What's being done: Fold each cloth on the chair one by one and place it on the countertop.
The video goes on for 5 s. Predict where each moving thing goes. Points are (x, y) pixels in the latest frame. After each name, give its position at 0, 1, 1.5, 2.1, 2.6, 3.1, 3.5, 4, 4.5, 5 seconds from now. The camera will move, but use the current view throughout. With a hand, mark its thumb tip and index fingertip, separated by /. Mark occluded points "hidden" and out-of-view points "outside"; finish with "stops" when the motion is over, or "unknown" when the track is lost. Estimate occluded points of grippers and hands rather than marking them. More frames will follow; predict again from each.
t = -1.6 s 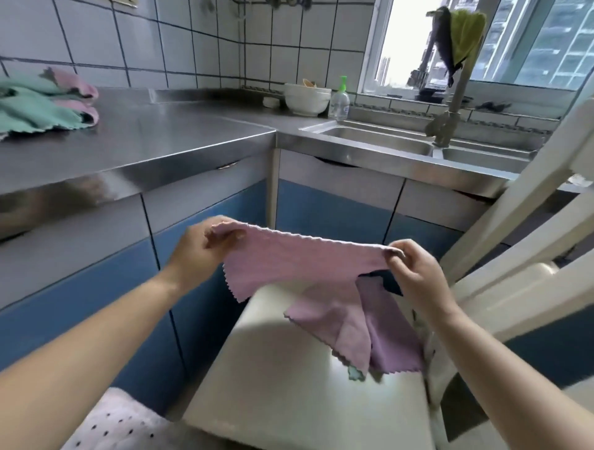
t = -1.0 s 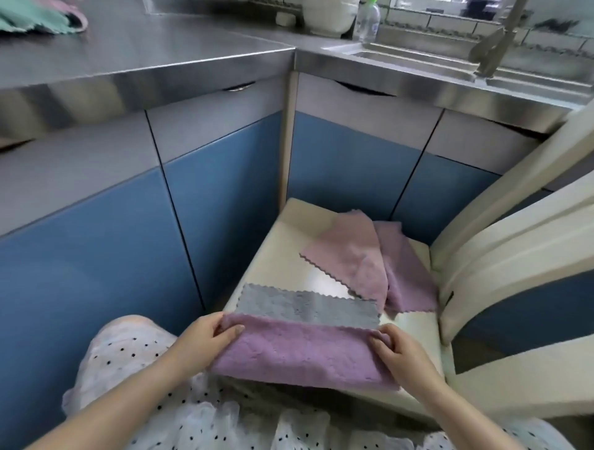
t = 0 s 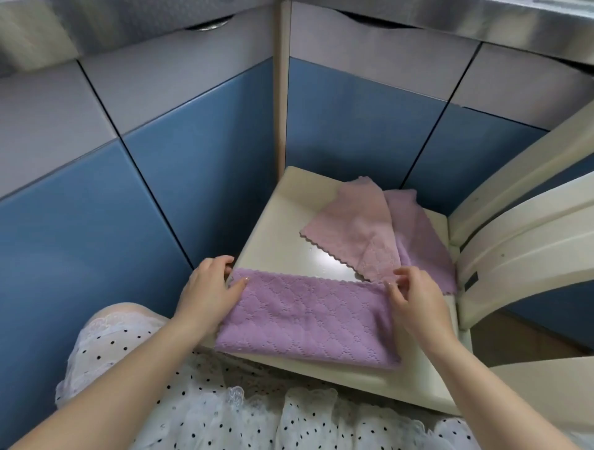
purple and grey cloth: (309, 317) (299, 310) (305, 328) (301, 333) (307, 291) (300, 280) (301, 280) (296, 277) (299, 281) (293, 286)
left hand: (245, 276)/(234, 261) (321, 366)/(319, 338) (261, 367)/(272, 327) (260, 357)/(289, 328) (275, 302)/(276, 280) (271, 280)/(268, 252) (273, 276)/(277, 260) (287, 279)/(282, 249) (268, 278)/(266, 257) (256, 277)/(263, 274)
right hand: (388, 282)/(393, 274) (331, 309)/(324, 295) (343, 320)/(326, 303) (353, 409)/(323, 348) (343, 296)/(337, 306) (329, 266)/(335, 272) (319, 256)/(321, 243) (297, 282)/(309, 252) (331, 276)/(338, 262) (322, 279)/(319, 272)

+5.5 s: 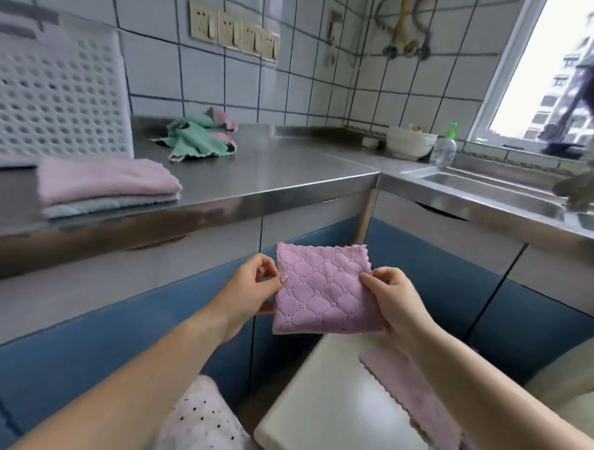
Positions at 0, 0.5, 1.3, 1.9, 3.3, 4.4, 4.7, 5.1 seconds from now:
purple and grey cloth: (324, 289) (184, 153) (116, 167) (116, 184) hidden hidden hidden hidden
pink and green cloth: (408, 390) hidden hidden hidden (417, 363) (413, 315) (409, 273) (381, 368)
left hand: (285, 276)/(277, 279) (131, 127)/(143, 118) (54, 137)/(61, 147) (107, 168)/(96, 148) (394, 408)/(394, 404) (401, 268)/(392, 263) (375, 225)/(370, 224) (329, 355)/(329, 356)
right hand: (362, 273)/(361, 275) (226, 137)/(214, 126) (144, 140)/(151, 152) (120, 163)/(133, 155) (434, 432)/(432, 430) (506, 286)/(488, 285) (501, 254)/(496, 254) (451, 422)/(442, 420)

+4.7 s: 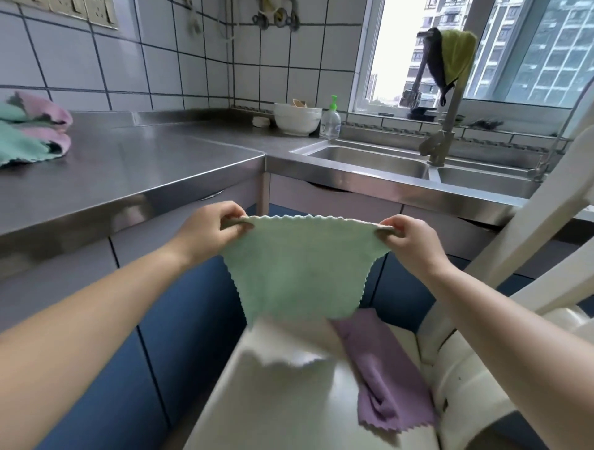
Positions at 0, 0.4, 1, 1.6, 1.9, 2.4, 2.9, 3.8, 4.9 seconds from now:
pink and green cloth: (299, 269) (286, 382) outside (291, 438) (292, 435) (291, 432) (291, 432) outside (291, 419)
left hand: (252, 224)/(247, 224) (223, 392)/(225, 392) (226, 436)/(226, 413) (241, 381)/(232, 360) (240, 375)/(231, 357) (280, 442)/(280, 422) (274, 432)/(258, 387) outside/(258, 446) (263, 405)/(261, 421)
right hand: (379, 228)/(376, 228) (361, 408)/(353, 411) outside (352, 398)/(360, 406) (352, 398)/(364, 394) (295, 446)/(296, 424) (318, 439)/(330, 402) outside (323, 404)/(321, 423)

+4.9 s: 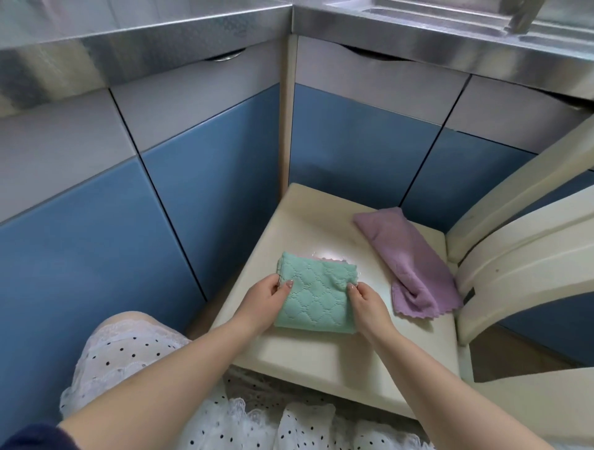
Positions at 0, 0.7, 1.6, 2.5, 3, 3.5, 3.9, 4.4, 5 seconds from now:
pink and green cloth: (317, 294) (315, 292) (313, 292) (260, 294) hidden hidden hidden hidden hidden
left hand: (293, 279)/(290, 293) (288, 282)/(289, 265) (281, 285)/(261, 256) (214, 268)/(211, 267) outside unknown
right hand: (349, 284)/(346, 299) (347, 284)/(348, 274) (347, 292)/(351, 278) (306, 265)/(313, 273) outside outside outside outside outside

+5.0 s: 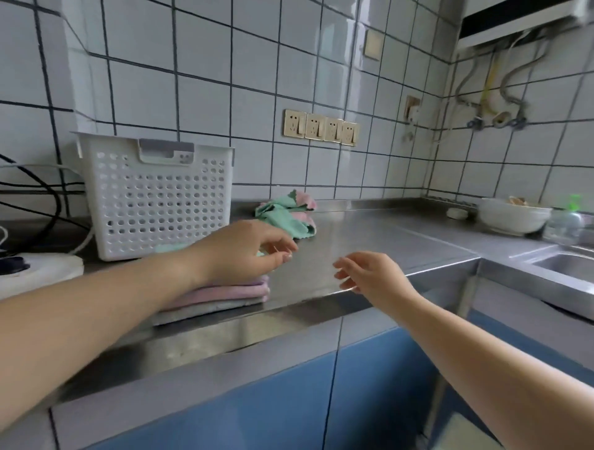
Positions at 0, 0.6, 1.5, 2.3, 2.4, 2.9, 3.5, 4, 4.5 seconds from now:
left hand: (289, 255)/(300, 249) outside outside (531, 430)/(548, 418) (512, 404)/(522, 404) (499, 426)/(515, 435) outside outside outside
right hand: (337, 259)/(331, 269) outside outside outside outside outside outside outside outside

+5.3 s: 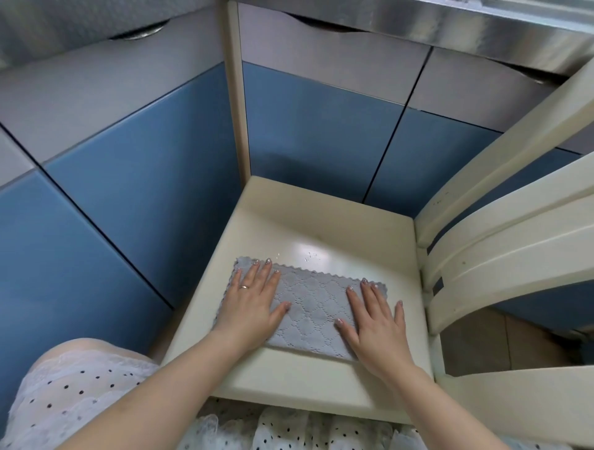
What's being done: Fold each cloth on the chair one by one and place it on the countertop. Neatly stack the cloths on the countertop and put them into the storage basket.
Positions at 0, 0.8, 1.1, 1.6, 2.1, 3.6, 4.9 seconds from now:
grey and purple cloth: (309, 310) (300, 326) (298, 329) (300, 360) (308, 311) (303, 299) hidden
left hand: (288, 302)/(276, 266) (249, 324)/(270, 304) (259, 364)/(282, 335) (251, 399)/(273, 374) (279, 306)/(270, 326) (293, 303)/(284, 266) unknown
right hand: (339, 318)/(348, 283) (333, 335)/(319, 315) (336, 361)/(314, 335) (334, 421)/(321, 388) (341, 312)/(344, 329) (301, 309)/(323, 277) unknown

